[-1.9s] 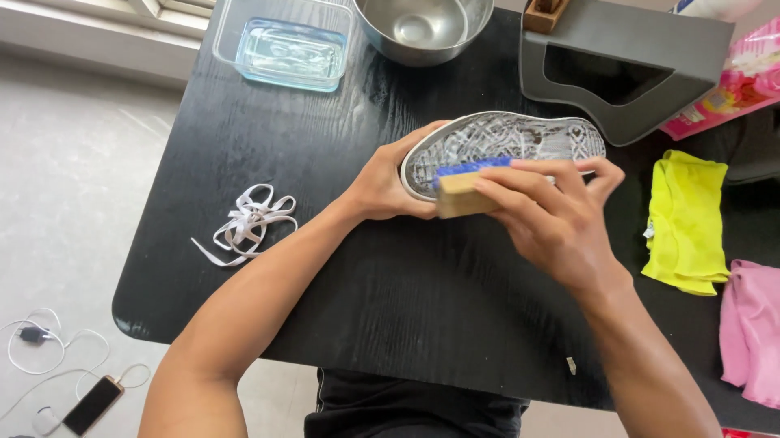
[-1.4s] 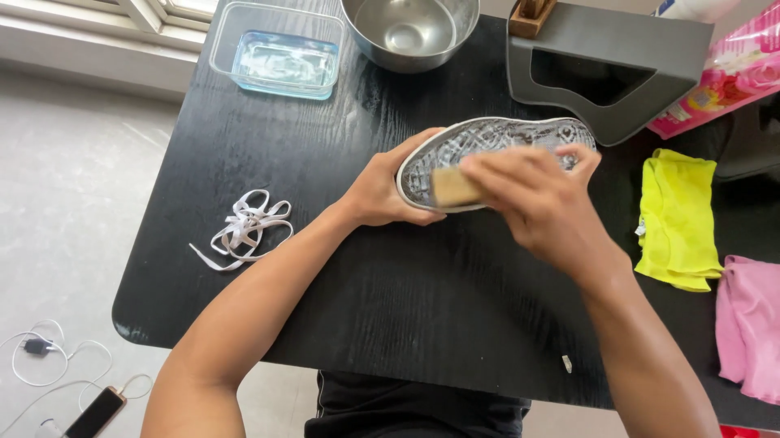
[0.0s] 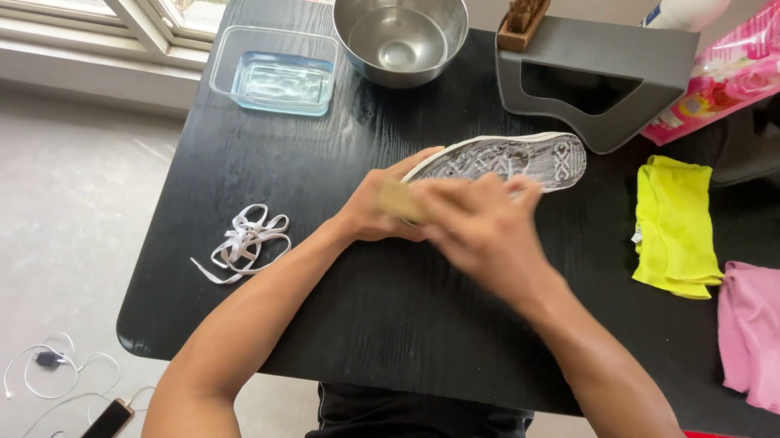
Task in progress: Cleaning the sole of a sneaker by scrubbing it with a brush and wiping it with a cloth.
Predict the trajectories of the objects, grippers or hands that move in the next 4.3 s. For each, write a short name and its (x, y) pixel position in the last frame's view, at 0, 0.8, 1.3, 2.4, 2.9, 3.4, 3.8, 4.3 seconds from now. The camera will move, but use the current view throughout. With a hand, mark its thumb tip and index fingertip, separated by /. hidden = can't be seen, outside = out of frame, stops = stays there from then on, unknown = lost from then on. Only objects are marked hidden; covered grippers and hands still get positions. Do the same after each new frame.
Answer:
white sneaker with dark sole: (492, 164) (489, 170) (486, 173) (495, 169) (491, 167) (489, 169) (491, 174) (484, 179)
wooden brush with blue bristles: (407, 202) (396, 226) (555, 159) (491, 226) (494, 198) (449, 198) (428, 228) (536, 169)
left hand: (432, 237)/(438, 155) (429, 233)/(435, 155) (439, 235)/(439, 150) (444, 233)/(446, 149) (449, 238)/(448, 146) (447, 243)/(448, 160) (441, 237)/(444, 160) (443, 237)/(443, 146)
right hand: (421, 222)/(418, 196) (406, 243)/(400, 222) (552, 180)/(569, 147) (495, 234)/(489, 214) (511, 212)/(509, 189) (468, 203)/(485, 169) (444, 248)/(444, 221) (534, 187)/(546, 156)

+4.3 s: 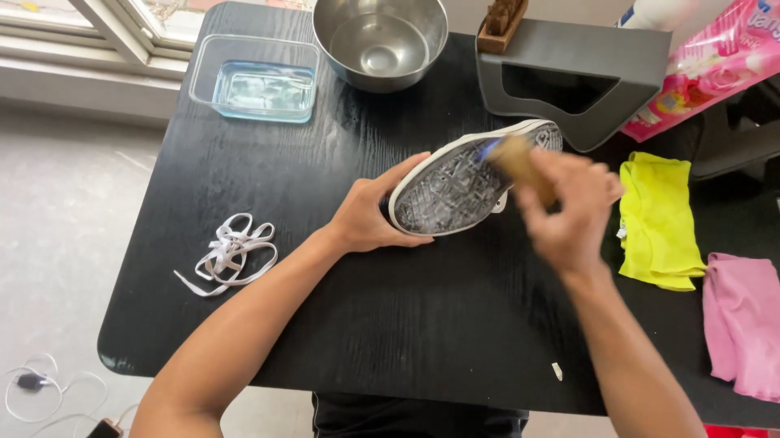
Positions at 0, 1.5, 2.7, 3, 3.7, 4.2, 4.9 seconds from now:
wooden brush with blue bristles: (522, 168) (575, 155) (554, 163) (580, 154) (558, 161) (575, 154) (569, 155)
left hand: (431, 240)/(428, 149) (410, 233)/(409, 157) stops
right hand: (520, 187)/(530, 155) (565, 166)/(587, 144) (548, 179)/(567, 151) (571, 165)/(593, 142) (551, 175)/(568, 149) (567, 167)/(586, 142) (562, 169)/(581, 141)

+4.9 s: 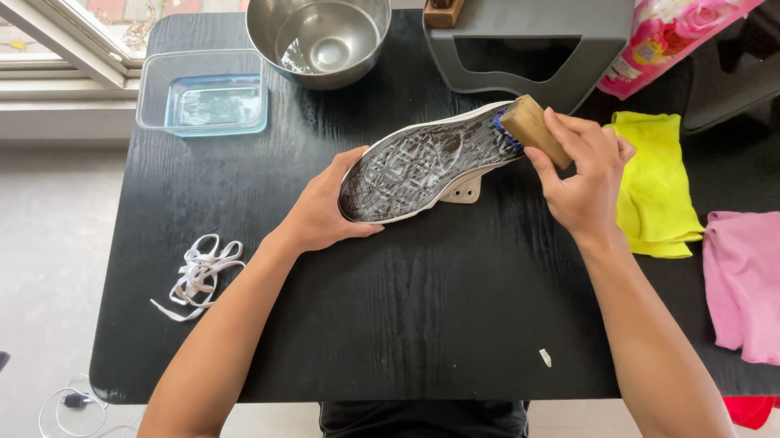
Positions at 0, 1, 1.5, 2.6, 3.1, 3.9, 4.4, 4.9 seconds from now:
wooden brush with blue bristles: (534, 133) (558, 129) (549, 132) (525, 148) (503, 155) (541, 134) (526, 146) (520, 151)
right hand: (529, 148)/(544, 115) (554, 150)/(572, 117) (562, 146)/(558, 128) (536, 168)/(530, 132) (515, 175)/(507, 140) (547, 153)/(552, 117) (537, 167)/(531, 131) (534, 171)/(528, 135)

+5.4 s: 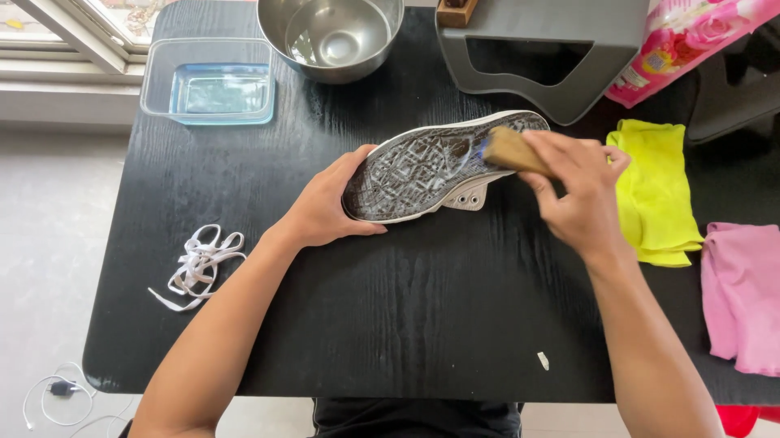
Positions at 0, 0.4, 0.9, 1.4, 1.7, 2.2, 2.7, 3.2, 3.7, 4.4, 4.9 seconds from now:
wooden brush with blue bristles: (517, 152) (532, 147) (531, 149) (537, 145) (537, 144) (536, 143) (537, 144) (551, 138) (547, 142) (542, 146) (551, 144)
right hand: (520, 173)/(525, 136) (539, 169)/(538, 131) (538, 171)/(536, 134) (542, 166)/(546, 129) (542, 166)/(546, 129) (542, 167)/(546, 128) (542, 166)/(546, 128) (557, 159)/(562, 121) (552, 166)/(555, 126) (550, 169)/(549, 130) (560, 166)/(559, 127)

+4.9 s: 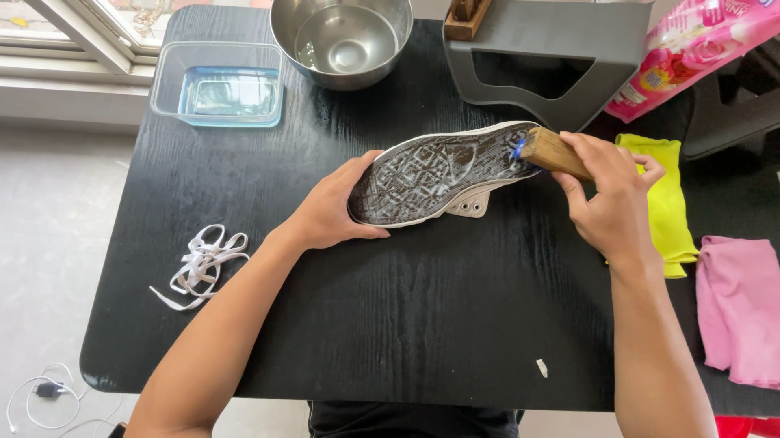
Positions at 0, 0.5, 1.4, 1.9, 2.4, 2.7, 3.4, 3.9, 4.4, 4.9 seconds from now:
wooden brush with blue bristles: (553, 153) (555, 153) (551, 154) (528, 170) (549, 165) (552, 164) (552, 164) (552, 165) (552, 165) (542, 164)
right hand: (561, 175)/(561, 138) (564, 176)/(562, 138) (558, 179)/(558, 140) (542, 190)/(532, 155) (565, 186)/(554, 152) (568, 185)/(557, 151) (569, 185)/(557, 151) (568, 185)/(555, 150) (570, 187)/(557, 151) (560, 187)/(548, 150)

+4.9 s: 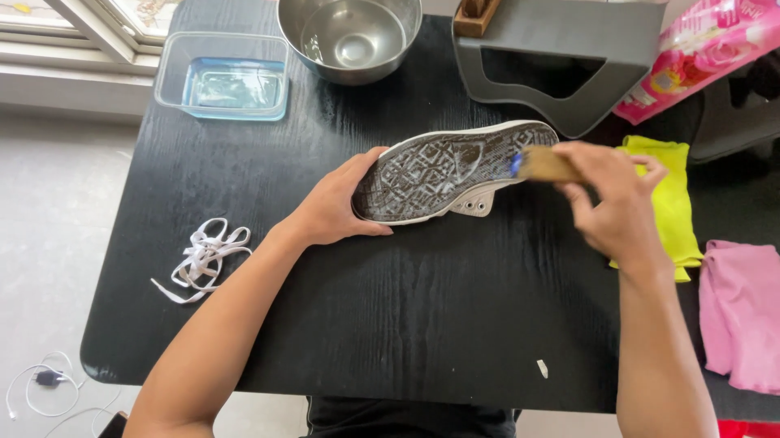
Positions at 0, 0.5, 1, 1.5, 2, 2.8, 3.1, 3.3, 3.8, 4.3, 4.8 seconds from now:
wooden brush with blue bristles: (548, 165) (560, 161) (549, 166) (564, 151) (555, 158) (535, 168) (546, 157) (551, 145) (532, 163) (554, 153) (537, 161)
right hand: (566, 189)/(555, 152) (575, 184)/(566, 149) (567, 189)/(555, 152) (577, 177)/(573, 139) (570, 182)/(562, 145) (549, 189)/(540, 154) (554, 180)/(550, 144) (559, 168)/(556, 130) (548, 186)/(540, 151) (559, 178)/(564, 139) (548, 184)/(546, 148)

